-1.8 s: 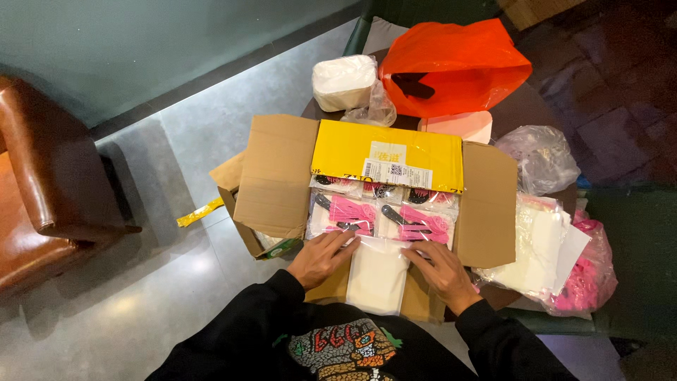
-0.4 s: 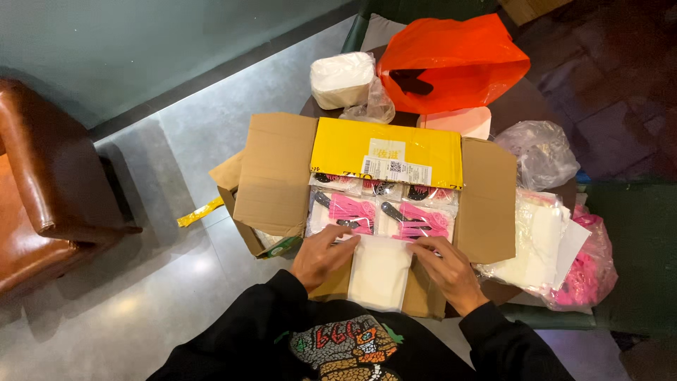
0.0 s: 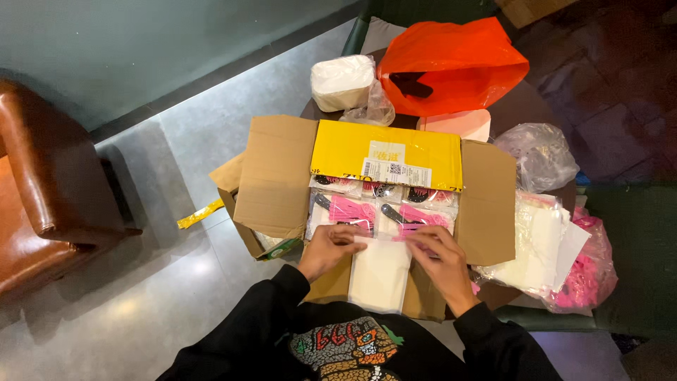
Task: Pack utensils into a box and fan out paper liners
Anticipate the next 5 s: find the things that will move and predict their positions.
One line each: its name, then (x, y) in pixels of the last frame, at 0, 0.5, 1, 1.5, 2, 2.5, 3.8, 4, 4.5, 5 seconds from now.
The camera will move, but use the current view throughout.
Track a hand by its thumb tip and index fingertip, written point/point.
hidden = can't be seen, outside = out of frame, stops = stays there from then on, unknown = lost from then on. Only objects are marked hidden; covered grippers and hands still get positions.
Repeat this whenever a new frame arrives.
left hand: (369, 250)/(366, 230) (366, 244)/(368, 235) (358, 240)/(362, 234) (353, 243)/(359, 236) (349, 253)/(358, 243) (346, 254)/(356, 242) (346, 249)/(357, 234) (345, 249)/(357, 233) (337, 248)/(346, 232) (367, 248)/(365, 231)
right hand: (409, 246)/(406, 238) (402, 245)/(405, 232) (403, 241)/(402, 235) (412, 244)/(401, 239) (418, 254)/(402, 248) (415, 260)/(403, 253) (411, 258)/(402, 252) (411, 256)/(403, 250) (414, 259)/(405, 251) (401, 251)/(402, 237)

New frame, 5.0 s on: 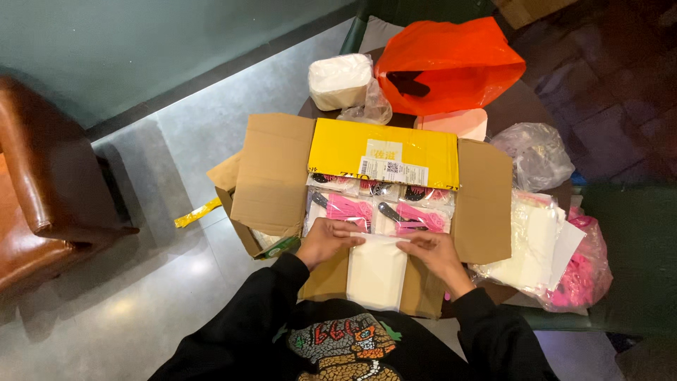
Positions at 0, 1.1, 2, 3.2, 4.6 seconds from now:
clear packet of white plates and pink utensils: (377, 271) (378, 226) (433, 253) (418, 199) (424, 223)
yellow cardboard box flap with shipping label: (384, 155) (384, 155) (384, 155) (388, 121) (386, 152)
left hand: (364, 244)/(363, 226) (351, 231)/(365, 221) (339, 174)/(349, 174) (348, 127)/(343, 125) (390, 203)/(392, 171)
right hand: (398, 247)/(399, 233) (386, 285)/(379, 268) (432, 275)/(436, 264) (425, 205)/(441, 201) (485, 261)/(479, 250)

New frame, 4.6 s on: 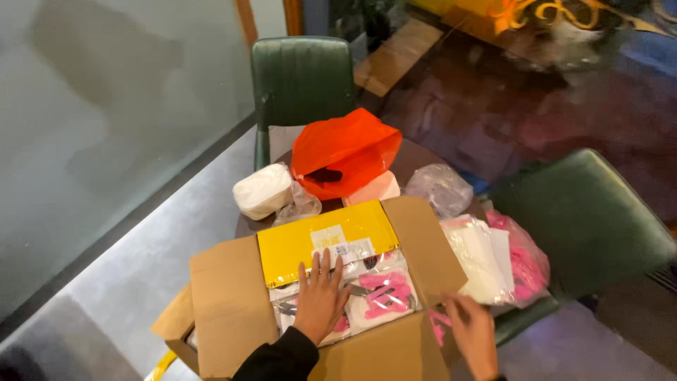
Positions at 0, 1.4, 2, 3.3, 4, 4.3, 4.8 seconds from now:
stack of white paper liners: hidden (364, 198) (367, 197) (350, 297) (367, 334) (400, 335) (403, 336)
left hand: (351, 287)/(340, 258) (367, 267)/(345, 253) (368, 266)/(346, 252) (341, 300)/(337, 271) (364, 337)/(349, 290) (399, 341)/(373, 290) (406, 340)/(380, 294)
right hand: (450, 301)/(441, 292) (380, 209)/(367, 180) (375, 185)/(382, 185) (357, 299)/(361, 277) (386, 350)/(381, 316) (425, 358)/(413, 346) (416, 370)/(414, 345)

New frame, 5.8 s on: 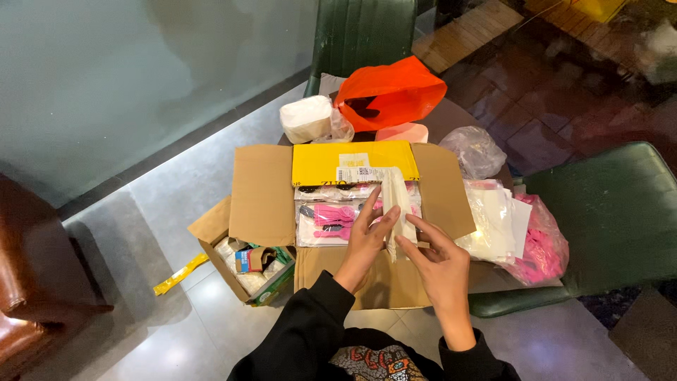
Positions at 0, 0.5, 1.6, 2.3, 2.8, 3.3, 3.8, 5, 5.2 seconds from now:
stack of white paper liners: (396, 214) (395, 214) (401, 214) (408, 217) (405, 220) (403, 220) (411, 219) (401, 218) (403, 218)
right hand: (400, 239)/(408, 217) (400, 237)/(403, 217) (402, 234)/(403, 215) (415, 233)/(418, 231) (412, 235)/(413, 222) (402, 239)/(407, 223) (423, 235)/(423, 225) (406, 235)/(407, 218) (414, 235)/(413, 222)

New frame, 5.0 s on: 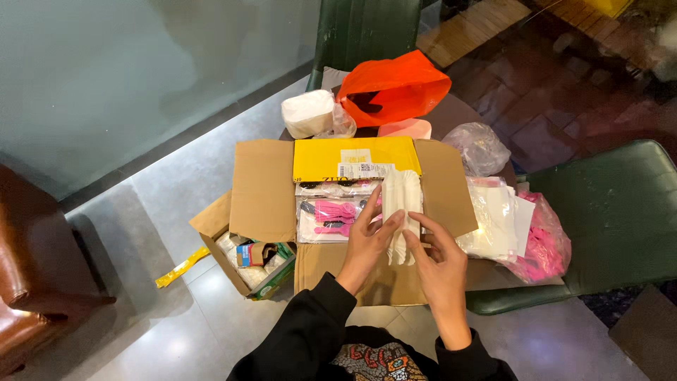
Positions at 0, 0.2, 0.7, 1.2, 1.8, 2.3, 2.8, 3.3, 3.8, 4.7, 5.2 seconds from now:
stack of white paper liners: (402, 216) (404, 216) (383, 215) (357, 235) (377, 214) (392, 197) (385, 212) (377, 208) (392, 193) (373, 208) (369, 205)
small stack of white paper liners: hidden hidden hidden hidden (401, 147) (401, 147) (403, 145) (451, 112) (407, 201) (387, 208) (382, 207)
left hand: (400, 215)/(381, 184) (400, 214)/(380, 184) (389, 214)/(369, 185) (353, 219)/(340, 204) (365, 197)/(341, 195) (382, 179)/(362, 178) (374, 198)/(353, 191) (375, 193)/(344, 180) (397, 180)/(379, 164) (361, 184)/(363, 175) (358, 184)/(364, 173)
right hand: (407, 233)/(408, 216) (415, 233)/(415, 220) (390, 236)/(401, 231) (450, 174)/(446, 174) (412, 156)/(410, 130) (418, 156)/(413, 127) (420, 154)/(414, 126) (456, 136)/(459, 97) (411, 206)/(409, 189) (392, 217)/(393, 201) (386, 215)/(387, 198)

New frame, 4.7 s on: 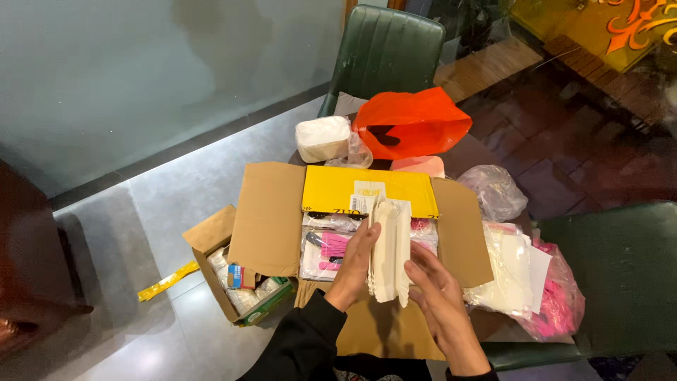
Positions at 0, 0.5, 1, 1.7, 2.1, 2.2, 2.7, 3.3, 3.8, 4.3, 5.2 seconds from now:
stack of white paper liners: (386, 250) (383, 247) (389, 246) (387, 247) (390, 250) (394, 250) (395, 252) (387, 251) (396, 255) (390, 254) (398, 258)
left hand: (378, 224)/(377, 212) (375, 225)/(379, 210) (390, 234)/(377, 211) (383, 225)/(369, 206) (392, 231)/(378, 204) (396, 233)/(382, 205) (395, 237)/(379, 206) (385, 236)/(370, 205) (392, 239)/(373, 205) (388, 238)/(374, 207) (393, 243)/(373, 207)
right hand: (408, 264)/(408, 243) (401, 260)/(401, 240) (386, 264)/(394, 237) (413, 258)/(411, 241) (392, 269)/(395, 249) (397, 270)/(401, 251) (405, 268)/(408, 266) (392, 269)/(398, 249) (409, 268)/(409, 270) (389, 272)/(395, 254) (410, 269)/(413, 270)

